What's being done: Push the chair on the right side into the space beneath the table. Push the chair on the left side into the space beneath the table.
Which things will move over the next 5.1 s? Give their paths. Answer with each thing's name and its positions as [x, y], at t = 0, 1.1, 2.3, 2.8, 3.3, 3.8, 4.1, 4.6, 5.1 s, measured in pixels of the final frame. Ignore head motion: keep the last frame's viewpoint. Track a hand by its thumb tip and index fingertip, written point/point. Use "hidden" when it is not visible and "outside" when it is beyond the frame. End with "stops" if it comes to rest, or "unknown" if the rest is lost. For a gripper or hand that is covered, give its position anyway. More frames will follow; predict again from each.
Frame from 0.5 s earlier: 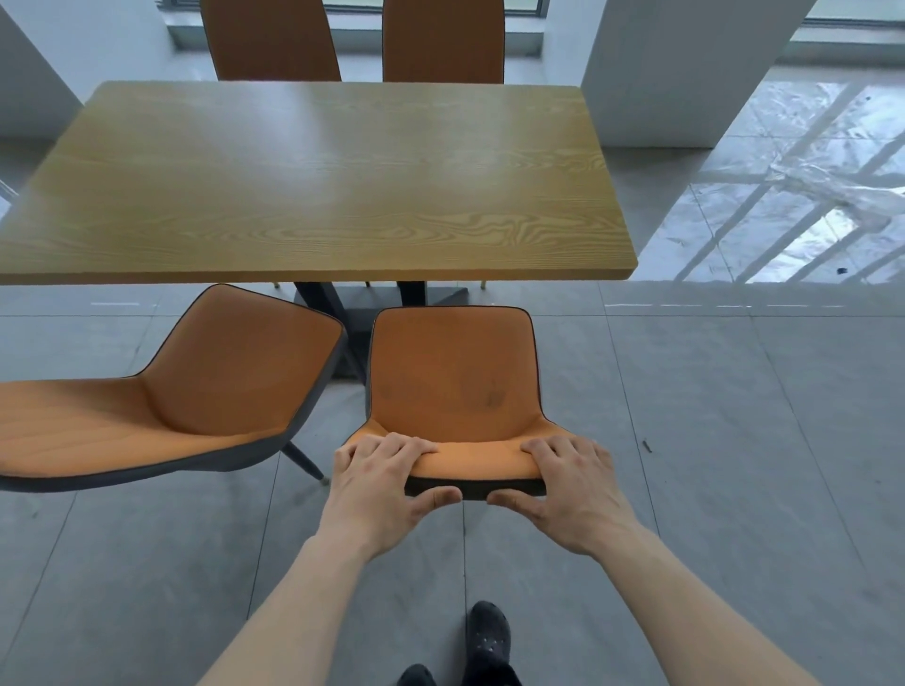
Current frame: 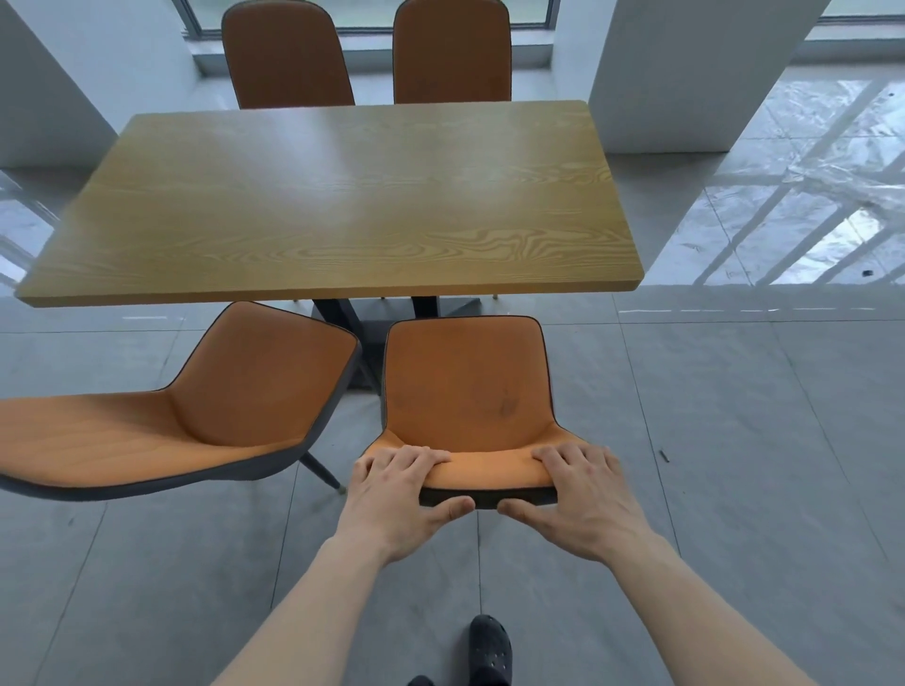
orange chair with dark trim: [219, 410] [9, 390] [105, 415] [106, 424] [86, 430] [94, 423] [91, 424] [61, 431] [46, 434]
left hand: [471, 494]/[447, 449] outside/[6, 393] [37, 508]/[69, 468] [50, 519]/[76, 479] [32, 526]/[52, 497] [44, 521]/[59, 491] [40, 521]/[64, 487] [10, 523]/[55, 468] [9, 531]/[54, 459]
right hand: [502, 499]/[532, 447] outside/[68, 420] [85, 511]/[139, 467] [97, 520]/[146, 473] [85, 524]/[128, 476] [94, 521]/[138, 475] [93, 522]/[140, 474] [80, 519]/[141, 463] [66, 519]/[144, 468]

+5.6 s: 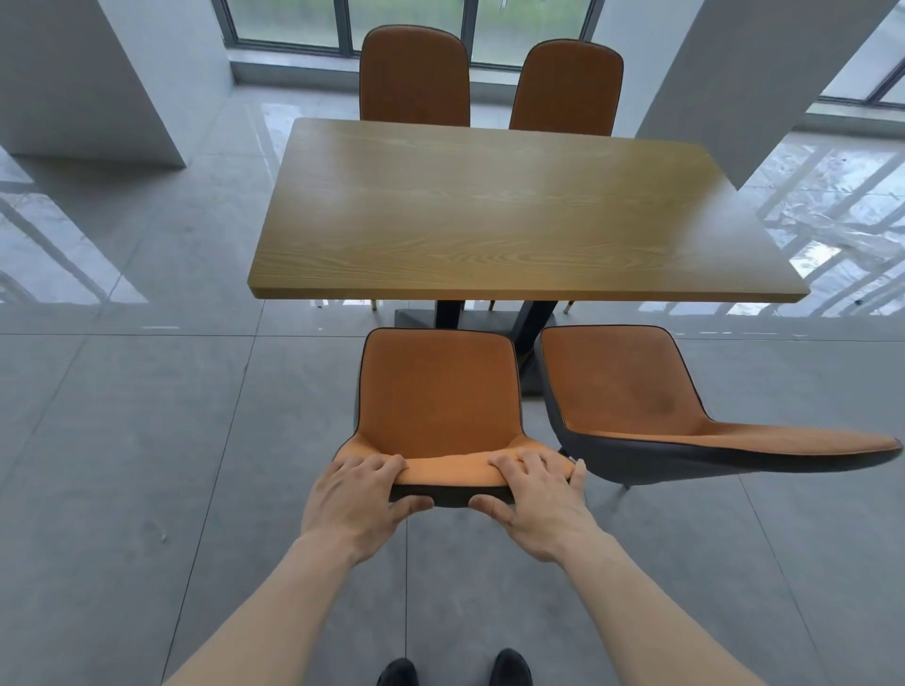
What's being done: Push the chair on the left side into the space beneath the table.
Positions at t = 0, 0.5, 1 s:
left hand: [431, 494]/[404, 468] [412, 495]/[392, 466] [413, 489]/[394, 457]

